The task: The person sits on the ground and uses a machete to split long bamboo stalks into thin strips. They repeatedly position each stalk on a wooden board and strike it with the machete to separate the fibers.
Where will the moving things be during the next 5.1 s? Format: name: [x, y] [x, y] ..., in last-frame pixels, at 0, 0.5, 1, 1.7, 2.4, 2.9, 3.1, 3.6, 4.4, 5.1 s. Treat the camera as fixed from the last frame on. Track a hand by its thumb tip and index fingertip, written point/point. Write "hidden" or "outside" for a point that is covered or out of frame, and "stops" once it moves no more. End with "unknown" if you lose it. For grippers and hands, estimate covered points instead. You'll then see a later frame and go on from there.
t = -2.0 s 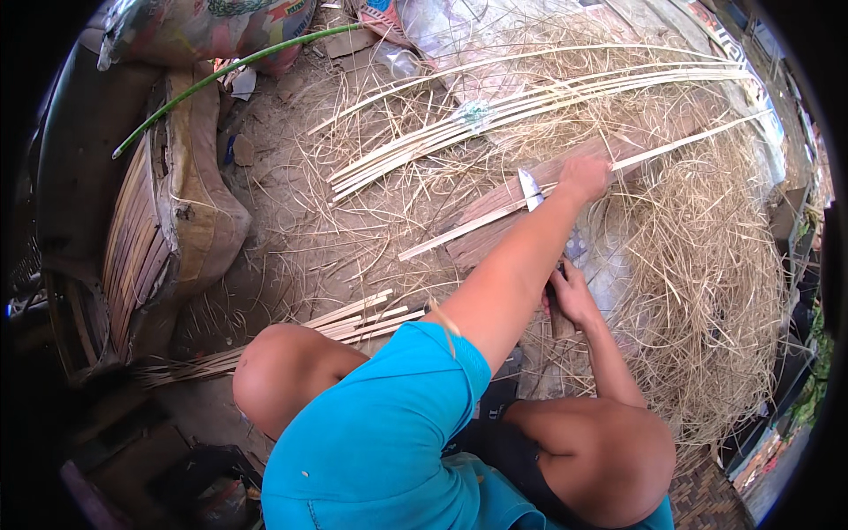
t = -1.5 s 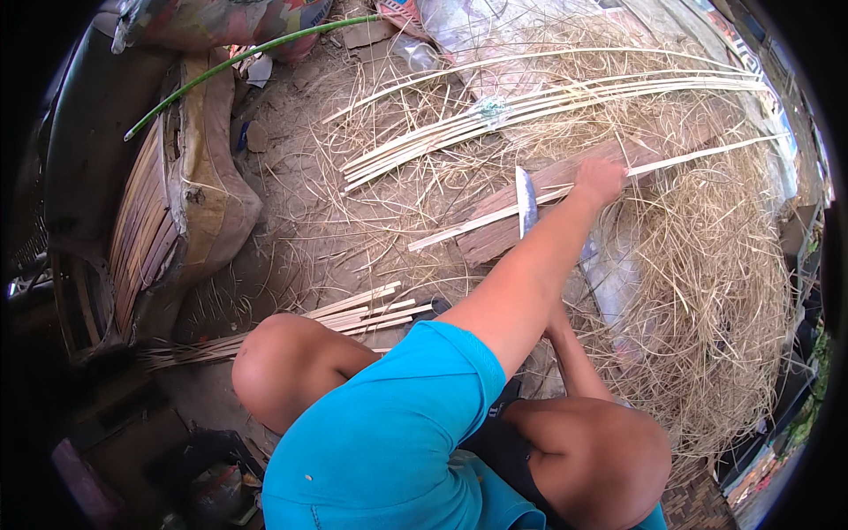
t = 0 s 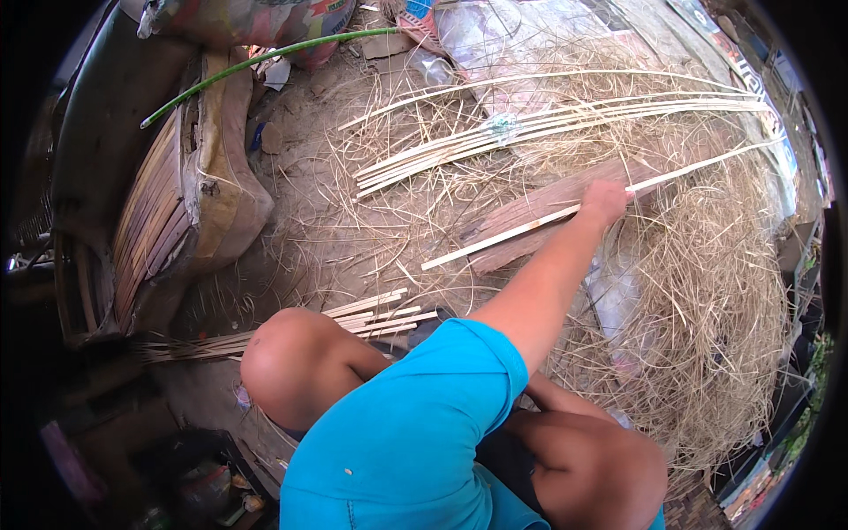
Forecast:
machete with black handle: hidden [612, 241] [617, 221] [676, 237] [518, 258] [635, 232] [624, 235] [554, 240] [627, 231] [617, 220]
long thin bamboo strip: [610, 197] [635, 199] [619, 204] [610, 202] [580, 217] [587, 217] [598, 207] [597, 208] [594, 213] [575, 206]
left hand: [634, 198]/[618, 200] [465, 242]/[427, 236] [439, 267]/[429, 268] [402, 268]/[392, 278] [416, 279]/[400, 276] [389, 275]/[378, 288] [401, 270]/[388, 283] [403, 272]/[393, 280] [414, 272]/[402, 268] [383, 280]/[372, 287]
right hand: [464, 372]/[460, 341] [608, 286]/[625, 265] [609, 257]/[618, 253] [655, 257]/[661, 252] [569, 289]/[581, 271] [626, 262]/[635, 257] [616, 266]/[625, 259] [552, 283]/[563, 263] [622, 267]/[632, 260] [615, 253]/[622, 245]

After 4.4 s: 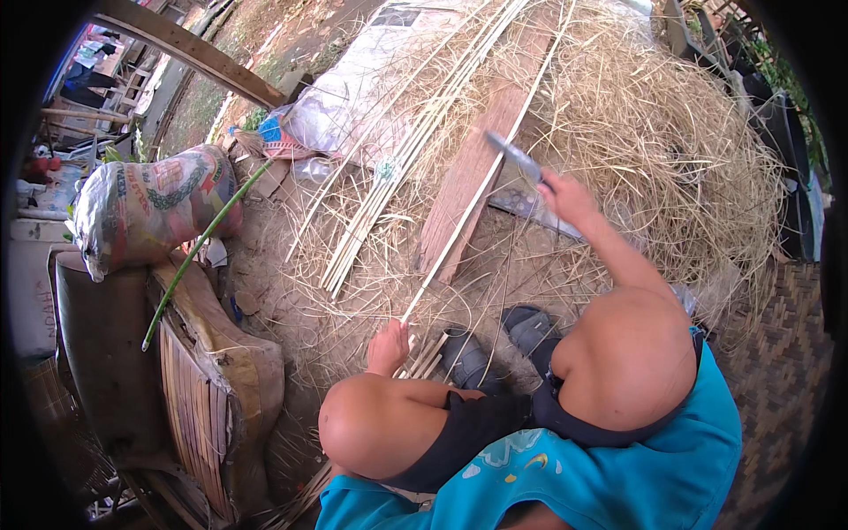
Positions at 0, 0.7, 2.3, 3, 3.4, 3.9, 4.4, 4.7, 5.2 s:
machete with black handle: [521, 159] [507, 160] [455, 246] [454, 275] [495, 174] [556, 117] [571, 118] [485, 201] [527, 142]
long thin bamboo strip: [492, 171] [478, 179] [476, 161] [479, 169] [468, 184] [466, 208] [480, 173] [481, 166] [467, 187]
left hand: [406, 324]/[398, 329] [392, 347]/[390, 359] [415, 298]/[421, 317] [398, 328]/[400, 341] [391, 343]/[394, 361] [374, 377]/[372, 388] [399, 321]/[396, 330] [411, 310]/[409, 327] [395, 341]/[394, 354]
right hand: [541, 186]/[545, 174] [527, 182]/[530, 172] [497, 228]/[495, 210] [495, 256]/[489, 240] [512, 226]/[508, 208] [567, 135]/[572, 134] [573, 140]/[578, 138] [508, 224]/[508, 205] [542, 168]/[545, 160]

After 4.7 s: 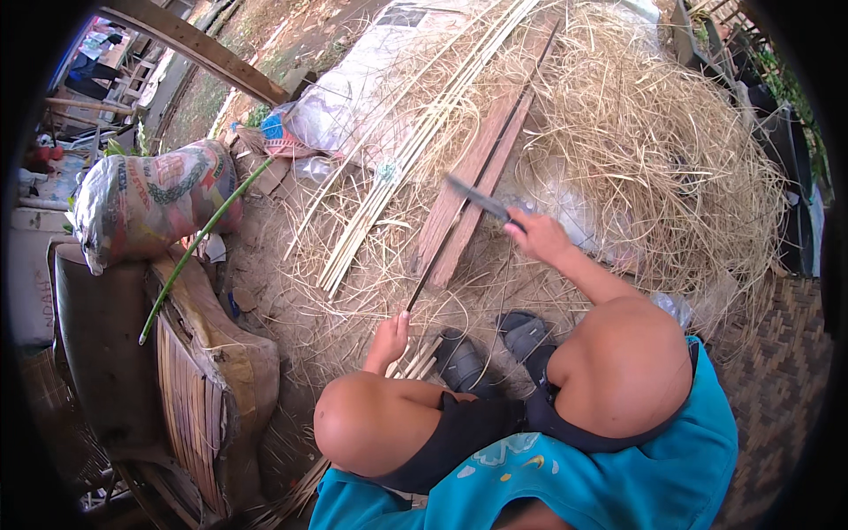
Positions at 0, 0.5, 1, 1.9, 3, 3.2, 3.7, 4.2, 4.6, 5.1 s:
machete with black handle: [488, 204] [533, 147] [552, 129] [464, 248] [562, 142] [476, 216] [530, 146] [505, 177] [442, 268] [522, 149]
long thin bamboo strip: [485, 168] [470, 189] [476, 186] [478, 179] [478, 208] [466, 192] [450, 234] [457, 230] [454, 214] [447, 241]
left hand: [409, 311]/[406, 327] [391, 341]/[390, 354] [398, 337]/[394, 346] [404, 311]/[407, 326] [407, 319]/[401, 322] [413, 297]/[412, 312] [392, 351]/[392, 364] [407, 322]/[399, 327] [408, 318]/[408, 333] [393, 335]/[395, 356]
right hand: [510, 228]/[511, 209] [546, 174]/[551, 166] [561, 154]/[565, 154] [498, 235]/[492, 217] [567, 170]/[573, 165] [502, 240]/[503, 223] [545, 168]/[550, 161] [526, 202]/[528, 191] [477, 281]/[471, 262] [538, 174]/[540, 166]

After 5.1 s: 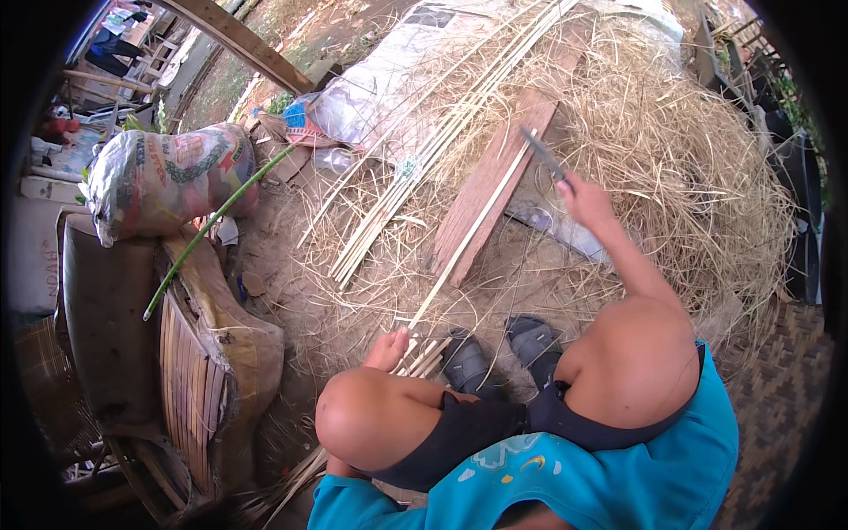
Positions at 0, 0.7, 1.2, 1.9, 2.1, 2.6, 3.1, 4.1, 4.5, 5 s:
machete with black handle: [547, 158] [523, 197] [517, 203] [460, 286] [573, 156] [563, 218] [514, 270] [532, 289] [524, 277] [520, 278]
left hand: [405, 329]/[404, 351] [412, 318]/[417, 336] [429, 298]/[427, 309] [424, 311]/[422, 329] [409, 322]/[407, 340] [345, 415]/[348, 421] [315, 316]/[310, 299] [529, 334]/[490, 314] [521, 330]/[482, 310] [529, 329]/[493, 301]
right hand: [561, 184]/[563, 177] [540, 218]/[543, 204] [537, 229]/[539, 216] [488, 303]/[486, 282] [581, 181]/[585, 177] [573, 244]/[575, 233] [536, 300]/[540, 277] [542, 310]/[544, 286] stops

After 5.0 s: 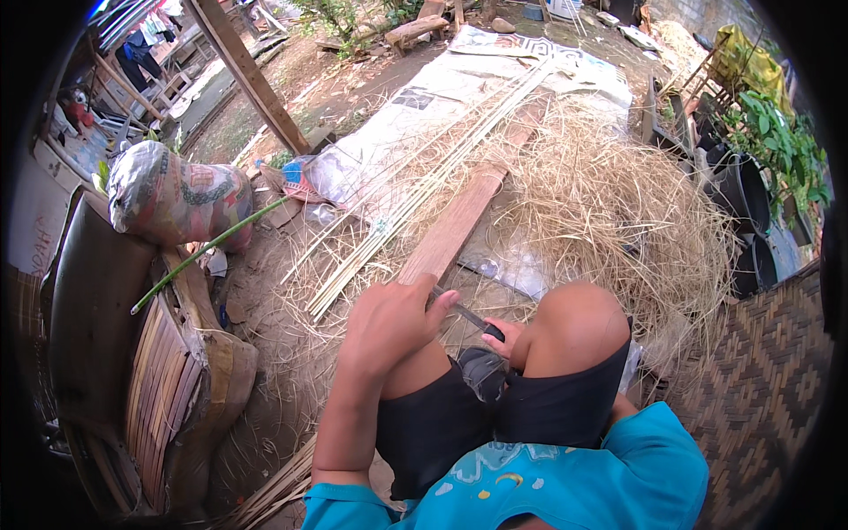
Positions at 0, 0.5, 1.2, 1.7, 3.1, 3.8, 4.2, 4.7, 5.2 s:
machete with black handle: [468, 314] [472, 303] [468, 311] [468, 312] [439, 327] [453, 257] [454, 241] [425, 285] [428, 284]
long thin bamboo strip: hidden hidden hidden [434, 177] [488, 166] [483, 208] [481, 211] stops
left hand: [454, 298]/[430, 287] [418, 287]/[403, 282] [353, 264]/[355, 263] [375, 261]/[364, 260] [450, 216]/[447, 228] [483, 210]/[482, 216] stops
right hand: [486, 339]/[489, 319] [490, 331]/[494, 309] [493, 331]/[493, 313] [492, 332]/[493, 314] [457, 343]/[453, 330] [466, 292]/[468, 290] [478, 279]/[478, 287] [455, 311]/[452, 313] [458, 312]/[458, 317]

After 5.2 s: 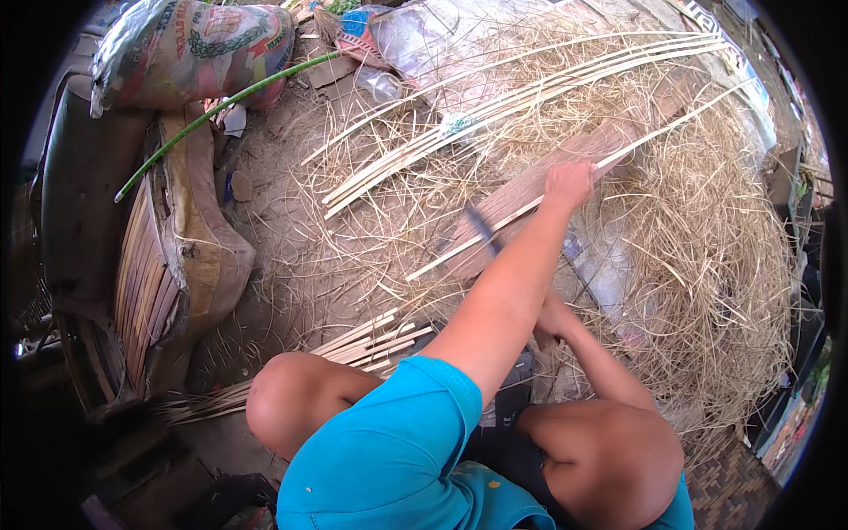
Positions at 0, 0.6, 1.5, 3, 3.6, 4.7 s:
machete with black handle: [490, 238] [457, 270] [567, 212] [657, 187] [515, 227] [579, 202]
long thin bamboo strip: [587, 171] [581, 167] [588, 165] [582, 174] [583, 169] [552, 186]
left hand: [595, 168]/[585, 175] [594, 162]/[582, 175] [435, 269]/[430, 283] [406, 277]/[391, 297] [417, 291]/[406, 300] [373, 302]/[366, 311]
right hand: [514, 297]/[510, 296] [497, 297]/[497, 287] [566, 259]/[578, 240] [650, 214]/[654, 216] [561, 254]/[569, 242] [587, 240]/[595, 230]

